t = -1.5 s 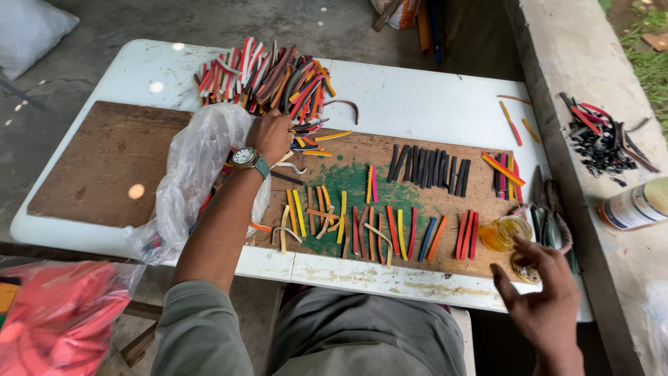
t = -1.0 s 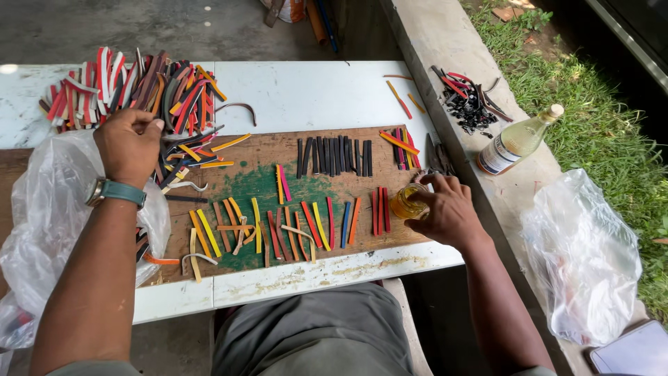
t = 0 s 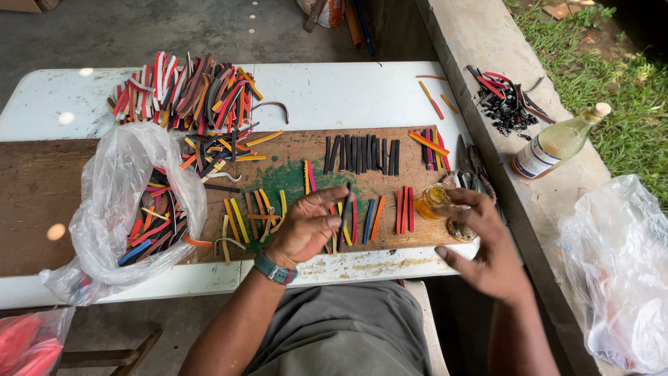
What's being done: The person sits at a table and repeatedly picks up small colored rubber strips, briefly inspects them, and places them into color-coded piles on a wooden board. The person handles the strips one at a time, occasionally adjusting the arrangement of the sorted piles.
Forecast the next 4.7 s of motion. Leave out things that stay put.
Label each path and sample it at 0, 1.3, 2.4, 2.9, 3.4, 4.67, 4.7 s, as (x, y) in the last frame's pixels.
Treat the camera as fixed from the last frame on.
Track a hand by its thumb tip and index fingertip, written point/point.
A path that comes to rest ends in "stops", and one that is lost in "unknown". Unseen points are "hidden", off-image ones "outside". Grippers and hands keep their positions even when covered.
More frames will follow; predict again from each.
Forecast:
black rubber strip: (344, 212) (369, 244) (363, 235) (370, 225) (367, 228) (324, 148) (324, 148)
left hand: (336, 222)/(342, 192) (361, 244)/(369, 212) (356, 253)/(362, 217) (359, 248)/(369, 207) (357, 249)/(367, 209) (234, 142)/(232, 130) (231, 143)/(229, 130)
right hand: (434, 253)/(433, 213) (388, 266)/(385, 216) (449, 213)/(451, 195) (385, 309)/(370, 273) (389, 307)/(375, 278) (416, 265)/(424, 233) (414, 265)/(422, 232)

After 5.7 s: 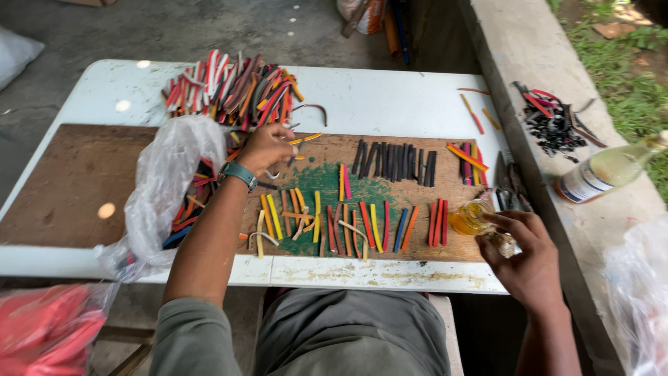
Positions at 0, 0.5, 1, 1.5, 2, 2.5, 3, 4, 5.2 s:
short black rubber strip: (292, 153) (376, 130) (469, 106) stops
black rubber strip: hidden hidden hidden (270, 146) (313, 175) (348, 220) (363, 230) (387, 252) (386, 256)
left hand: (294, 149)/(293, 137) (379, 123)/(380, 110) (257, 154)/(252, 149) (265, 162)/(261, 156) (318, 186)/(316, 175) (347, 224)/(345, 214) (361, 234)/(366, 209) (379, 249)/(387, 227) (378, 247)/(379, 236)
right hand: (478, 240)/(487, 214) (462, 259)/(468, 236) (475, 242)/(486, 219) (474, 242)/(484, 219) (463, 244)/(469, 219) (472, 239)/(476, 214) (468, 253)/(471, 229) (424, 284)/(412, 238) (402, 292)/(401, 252)

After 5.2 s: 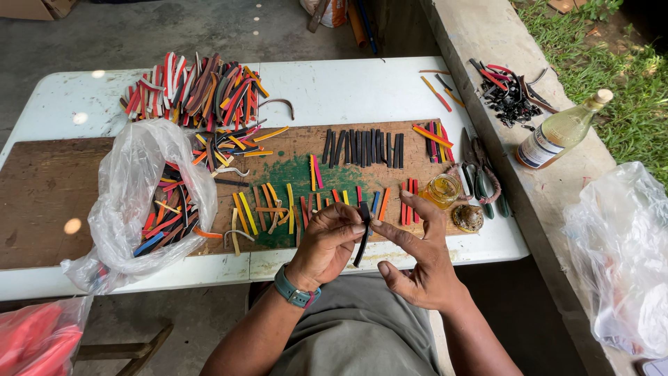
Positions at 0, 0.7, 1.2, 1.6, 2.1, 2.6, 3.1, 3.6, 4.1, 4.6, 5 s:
black rubber strip: (363, 234) (366, 219) (366, 221) (360, 232) (325, 127) (367, 185) (325, 136) (320, 141) stops
small glass jar of amber glue: (440, 191) (440, 191) (440, 191) (440, 191) (440, 191) (440, 191) (440, 191) (436, 194) (437, 193) (428, 181) (424, 192)
left hand: (358, 226)/(357, 216) (357, 235)/(363, 198) (357, 242)/(364, 197) (349, 252)/(359, 209) (324, 141)/(329, 119) (351, 202)/(369, 167) (319, 148)/(326, 131) (274, 130)/(278, 121) (240, 155)/(241, 151) (237, 155)/(236, 152) (220, 175)/(221, 169)
right hand: (382, 268)/(377, 229) (378, 276)/(371, 245) (374, 278)/(368, 245) (375, 255)/(372, 212) (422, 240)/(432, 201) (386, 197)/(394, 151) (430, 211)/(444, 183) (446, 206)/(447, 191) (448, 207)/(447, 195) (433, 183)/(450, 144) (418, 190)/(443, 135)

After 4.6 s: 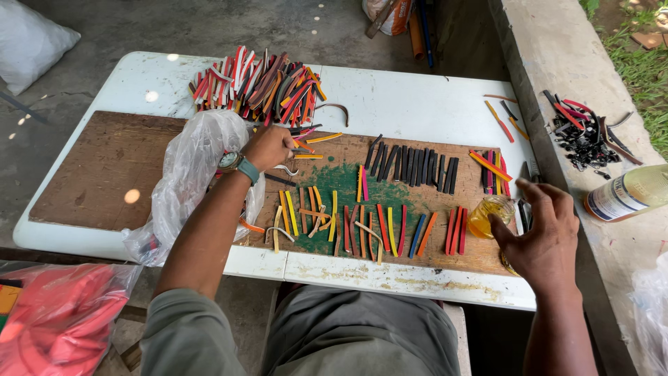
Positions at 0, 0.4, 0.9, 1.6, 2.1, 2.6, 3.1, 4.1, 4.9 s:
thin black rubber strip: (280, 180) (281, 168) (388, 131) (453, 121) stops
black rubber strip: hidden hidden hidden hidden (301, 127) (304, 129) (329, 160) (423, 251) (422, 254)
small glass jar of amber glue: (488, 217) (482, 228) (499, 227) (519, 230) (505, 232) (501, 237) (500, 234) (507, 234) (507, 234)
left hand: (290, 153)/(289, 149) (270, 169)/(271, 164) (380, 130)/(379, 128) (408, 124)/(410, 116) (252, 163)/(257, 155) (303, 149)/(307, 139) (326, 167)/(330, 157) (409, 252)/(420, 225) (408, 252)/(421, 224)
right hand: (494, 220)/(522, 183) (474, 223)/(516, 172) (483, 235)/(521, 190) (506, 251)/(537, 204) (507, 247)/(516, 219) (494, 262)/(501, 233) (500, 256)/(506, 225) (447, 286)/(454, 239) (431, 294)/(432, 254)

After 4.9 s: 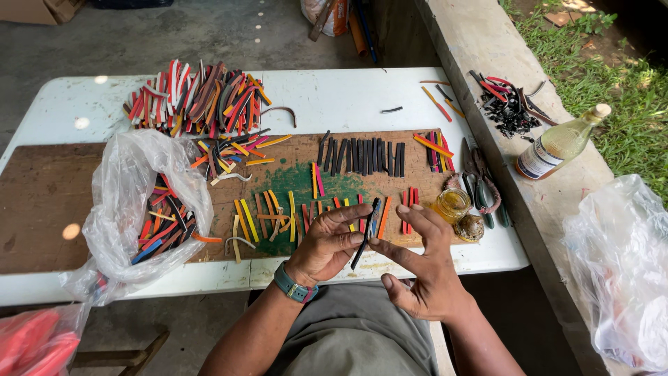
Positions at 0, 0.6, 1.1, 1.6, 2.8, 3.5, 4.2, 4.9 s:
black rubber strip: (365, 234) (363, 222) (360, 215) (313, 142) stops
black rubber strip: hidden hidden hidden hidden hidden (217, 139) (320, 207) (360, 215)
left hand: (358, 236)/(367, 207) (357, 240)/(364, 194) (351, 240)/(358, 189) (315, 157)/(321, 128) (208, 136)/(209, 123) (227, 136)/(209, 129) (315, 203)/(310, 201) (355, 220)/(357, 191)
right hand: (381, 271)/(376, 233) (374, 279)/(368, 240) (375, 294)/(366, 256) (397, 264)/(398, 230) (415, 251)/(425, 218) (455, 221)/(465, 190) (449, 227)/(450, 204) (424, 261)/(419, 217)

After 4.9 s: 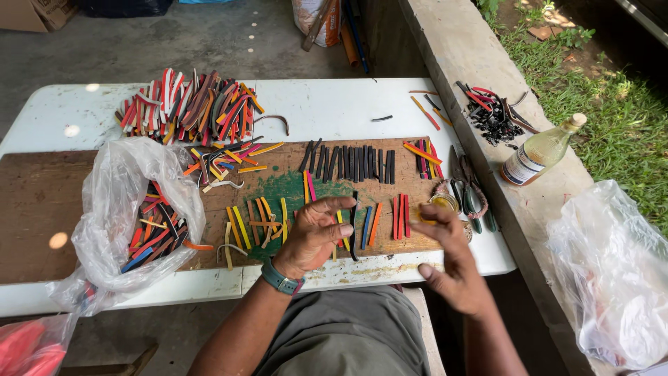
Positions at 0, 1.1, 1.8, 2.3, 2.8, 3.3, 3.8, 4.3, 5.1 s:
black rubber strip: (354, 226) (356, 244) (354, 227) (353, 225) (355, 227) (356, 232) (353, 239) (296, 159) (302, 160)
left hand: (349, 230)/(350, 202) (350, 246)/(355, 213) (349, 245)/(351, 205) (346, 247)/(353, 200) (346, 249)/(357, 199) (345, 253)/(355, 204) (342, 260)/(353, 211) (293, 181)/(297, 146) (285, 157)/(285, 143)
right hand: (417, 270)/(411, 227) (370, 280)/(366, 239) (363, 289)/(359, 241) (370, 295)/(363, 258) (371, 309)/(359, 282) (372, 312)/(360, 282) (378, 299)/(365, 263) (378, 284)/(373, 248) (373, 268)/(375, 231)

